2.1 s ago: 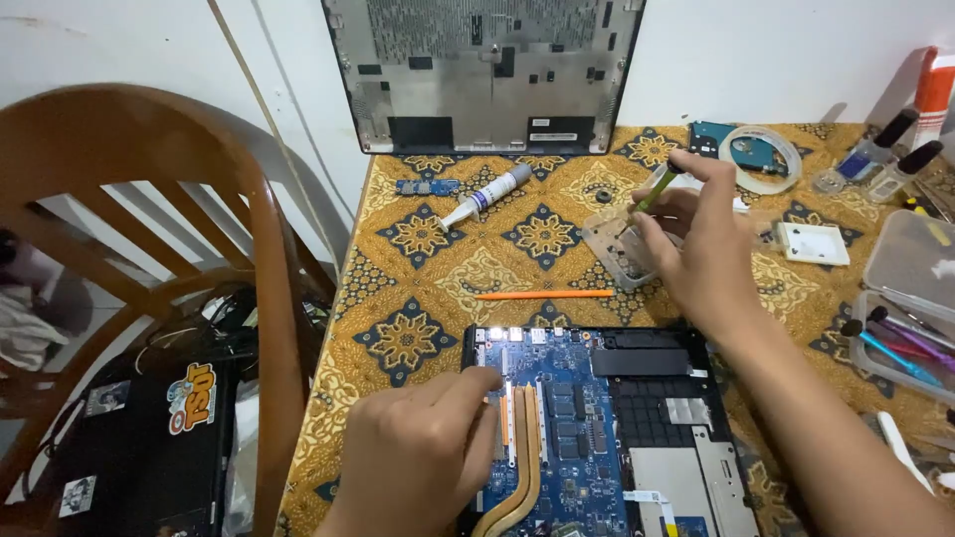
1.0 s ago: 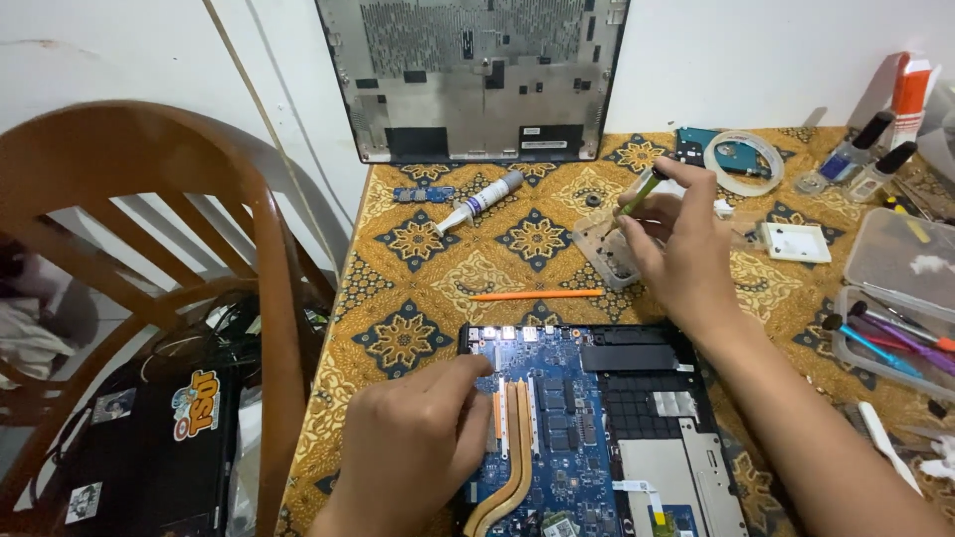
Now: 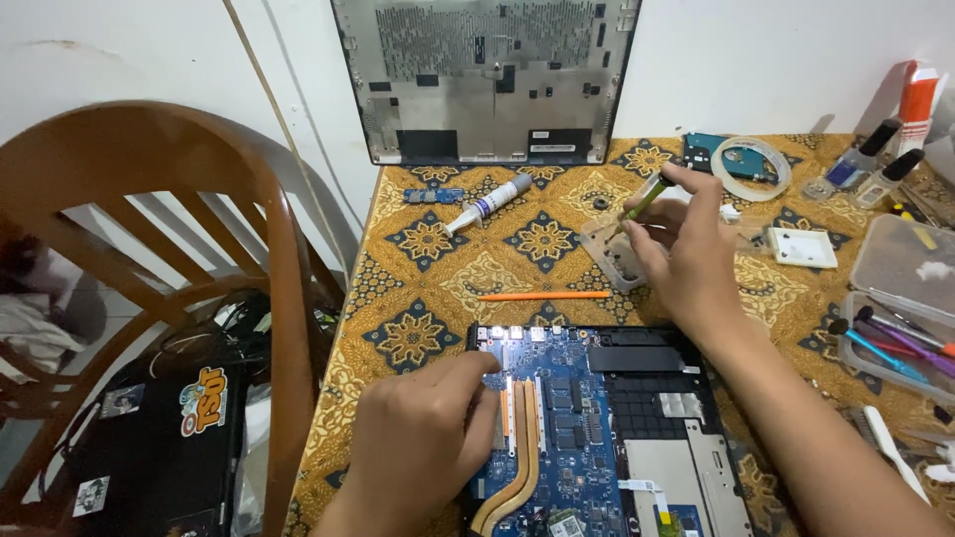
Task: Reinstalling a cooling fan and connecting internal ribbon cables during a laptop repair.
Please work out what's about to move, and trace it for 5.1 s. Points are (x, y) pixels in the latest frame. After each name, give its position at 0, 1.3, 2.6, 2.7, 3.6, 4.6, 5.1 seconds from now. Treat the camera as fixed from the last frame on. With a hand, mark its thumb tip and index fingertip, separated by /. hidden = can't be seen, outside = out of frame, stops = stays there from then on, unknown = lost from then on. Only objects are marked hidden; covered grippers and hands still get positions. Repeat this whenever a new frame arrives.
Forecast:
green screwdriver: (646, 198) (596, 302) (555, 352) (546, 359) (527, 402) (521, 423) (519, 431)
left hand: (485, 385)/(496, 366) (518, 380)/(500, 337) (511, 395)/(498, 397) (511, 398)/(501, 399) (492, 433)/(480, 445) (494, 448)/(502, 449) (491, 439)/(509, 446)
right hand: (626, 233)/(661, 175) (573, 354)/(636, 270) (551, 396)/(586, 316) (541, 406)/(570, 324) (527, 460)/(543, 370) (543, 476)/(538, 394) (533, 480)/(531, 406)

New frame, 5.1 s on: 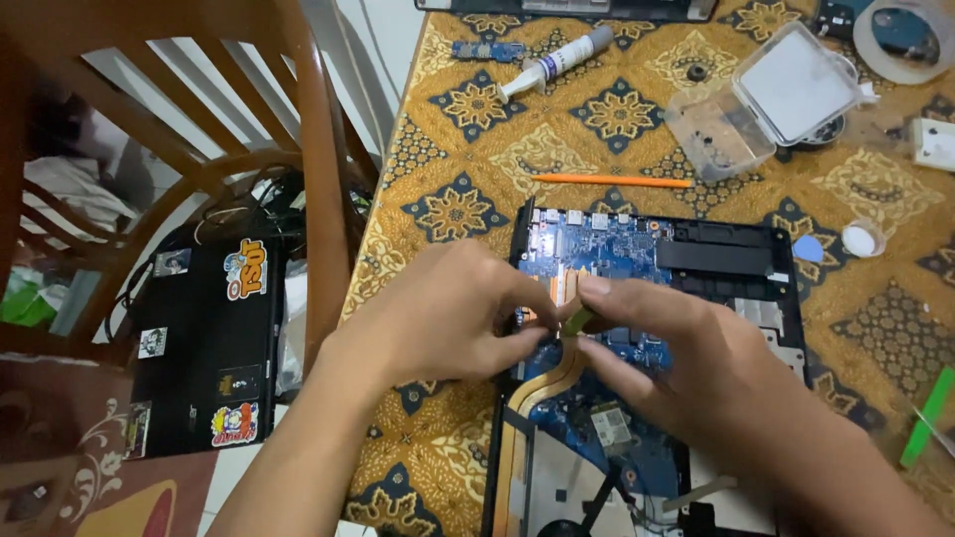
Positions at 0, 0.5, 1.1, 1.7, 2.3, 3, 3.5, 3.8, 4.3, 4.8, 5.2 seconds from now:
green screwdriver: (577, 318) (585, 316) (567, 323) (570, 316) (588, 309) (577, 320) (585, 316) (581, 315) (589, 317) (598, 215) (579, 221)
left hand: (542, 325)/(560, 334) (538, 325)/(560, 324) (541, 326)/(536, 331) (537, 293)/(546, 301) (531, 294)/(541, 297) (533, 294)/(542, 298) (530, 293)/(542, 297) (533, 295)/(545, 299) (531, 295)/(541, 298) (528, 288)/(535, 291) (525, 289)/(532, 294)
right hand: (582, 371)/(601, 288) (591, 365)/(613, 267) (562, 361)/(579, 285) (572, 356)/(593, 269) (588, 355)/(607, 261) (577, 361)/(602, 292) (573, 351)/(598, 274) (572, 353)/(604, 281) (581, 359)/(619, 285) (589, 259)/(623, 178) (578, 266)/(597, 186)

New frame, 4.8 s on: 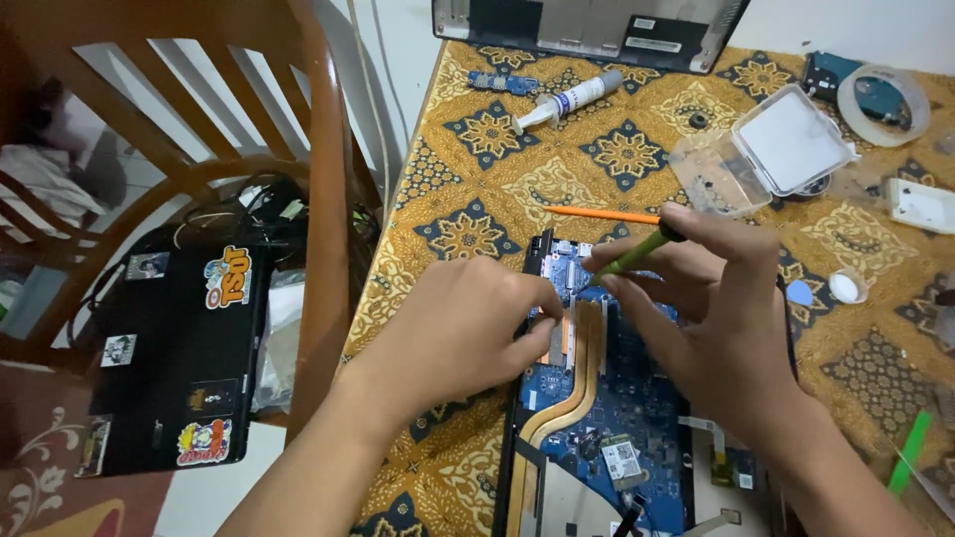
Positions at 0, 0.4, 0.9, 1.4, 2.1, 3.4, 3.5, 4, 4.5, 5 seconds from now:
green screwdriver: (633, 255) (613, 259) (599, 266) (658, 263) (641, 269) (632, 363) (626, 366) (866, 248) (918, 340) (903, 349)
left hand: (549, 318)/(553, 321) (546, 319)/(549, 323) (542, 320)/(531, 327) (542, 320)/(546, 325) (544, 322)/(549, 325) (553, 323)/(558, 319) (558, 323)/(561, 313) (551, 328)/(557, 319) (551, 328)/(557, 319) (550, 362)/(563, 354)
right hand: (617, 296)/(665, 224) (605, 301)/(638, 229) (600, 309)/(621, 231) (651, 304)/(699, 224) (638, 313)/(673, 235) (642, 406)/(651, 320) (643, 411)/(645, 326) (846, 318)/(893, 193) (902, 383)/(952, 288) (825, 346)/(832, 328)

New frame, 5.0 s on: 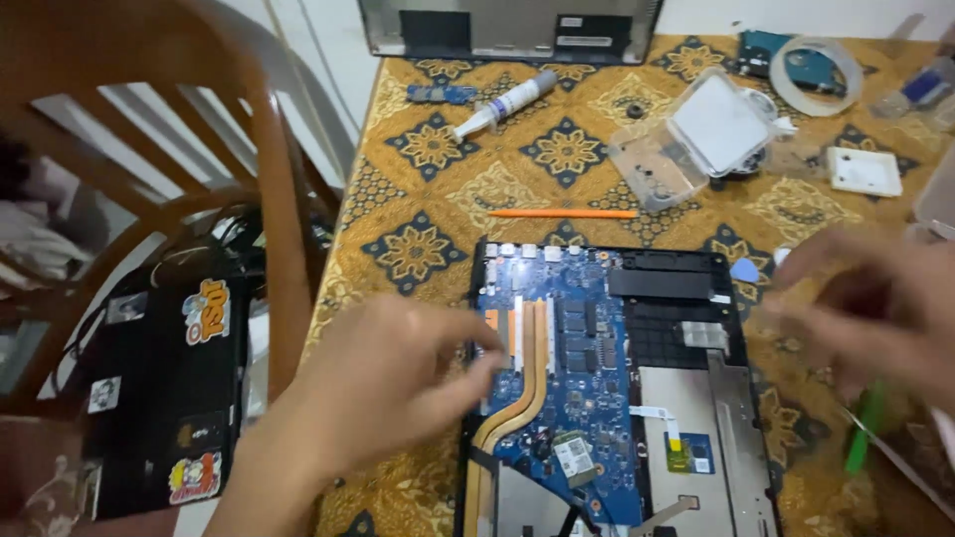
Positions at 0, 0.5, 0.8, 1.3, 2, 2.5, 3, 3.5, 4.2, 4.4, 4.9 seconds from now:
green screwdriver: (851, 315) (831, 327) (831, 327) (831, 327) (831, 327) (831, 327) (831, 327) (831, 327) hidden hidden hidden
black tape strip: (570, 522) (570, 522) (570, 522) (570, 522) (570, 522) (570, 522) hidden hidden (491, 517) outside (500, 536)
left hand: (491, 365)/(509, 356) (493, 449)/(491, 435) (501, 435)/(478, 447) (483, 428)/(467, 460) (452, 431)/(462, 410) (447, 434)/(456, 409) (558, 529)/(544, 527) (531, 535)/outside outside outside outside
right hand: (769, 320)/(776, 301) (587, 485)/(568, 460) (570, 467)/(565, 447) (566, 461)/(556, 447) (518, 444)/(513, 446) (594, 419)/(560, 390) outside/(555, 484) outside/(545, 518) outside/(488, 520) outside/(480, 516) outside/(497, 509)

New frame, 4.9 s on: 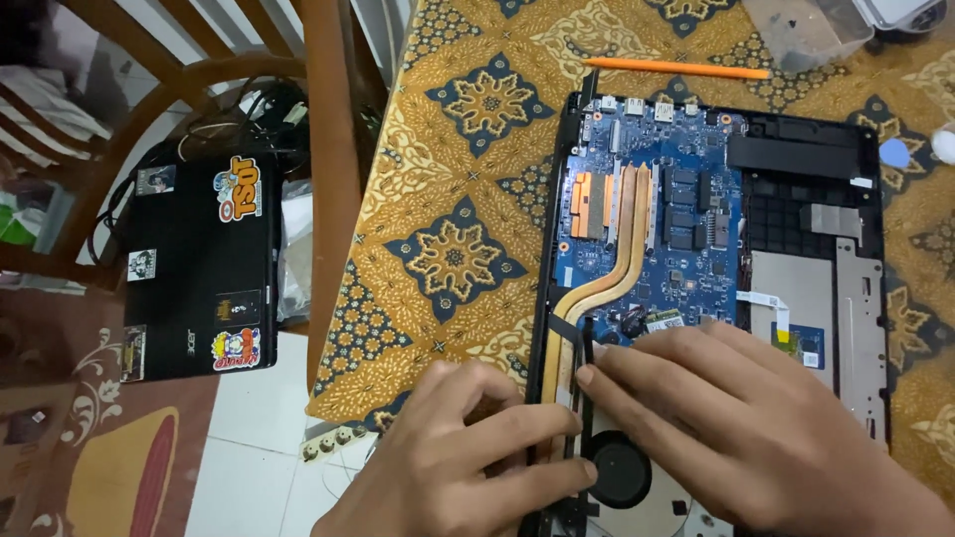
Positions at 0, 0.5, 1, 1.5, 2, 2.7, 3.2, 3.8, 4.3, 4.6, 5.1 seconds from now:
black tape strip: (586, 403) (600, 396) (600, 396) (606, 357) (597, 395) (598, 382) (588, 385) hidden hidden hidden hidden
left hand: (586, 518)/(598, 471) (530, 438)/(564, 428) (558, 443)/(566, 419) (595, 434)/(625, 385) (581, 377)/(589, 371) (588, 395)/(593, 372) (557, 399)/(586, 378) (581, 366)/(592, 326) (586, 365)/(589, 327) (584, 353)/(587, 321) (588, 354)/(592, 325)
right hand: (616, 435)/(583, 375) (694, 520)/(656, 422) (701, 491)/(675, 436) (662, 484)/(637, 393) (634, 415)/(611, 351) (629, 423)/(605, 369) (618, 416)/(599, 358) (651, 464)/(649, 467) (626, 430)/(625, 371) (625, 419)/(618, 360) (618, 400)/(620, 354)

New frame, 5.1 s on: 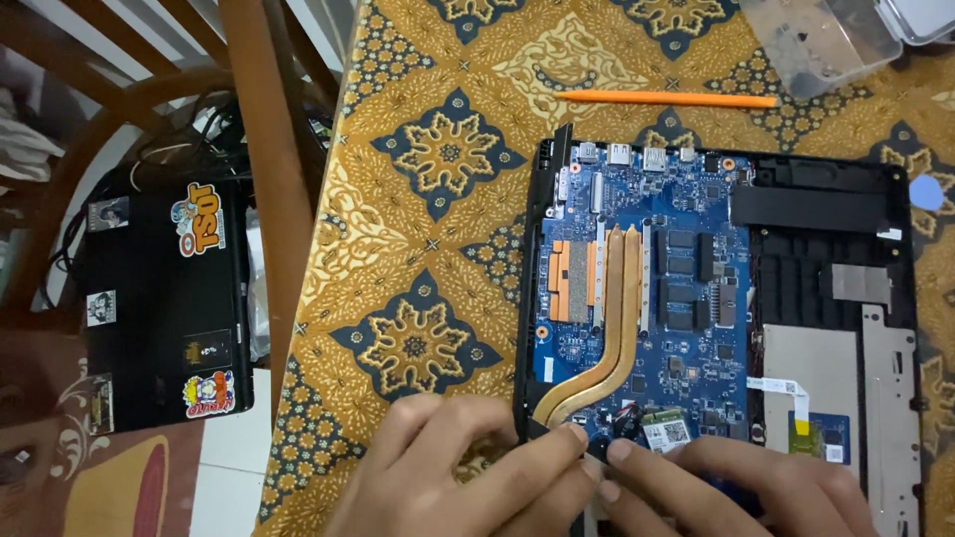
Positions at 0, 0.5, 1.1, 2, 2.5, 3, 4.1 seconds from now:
left hand: (576, 478)/(580, 441) (589, 485)/(602, 462) (589, 503)/(588, 466) (576, 464)/(581, 450) (589, 454)/(533, 484) (583, 459)/(525, 456) (549, 463)/(584, 440)
right hand: (615, 496)/(615, 442) (614, 496)/(610, 447) (615, 508)/(608, 448) (611, 502)/(614, 448) (629, 501)/(630, 440) (638, 528)/(607, 433) (619, 535)/(577, 428)

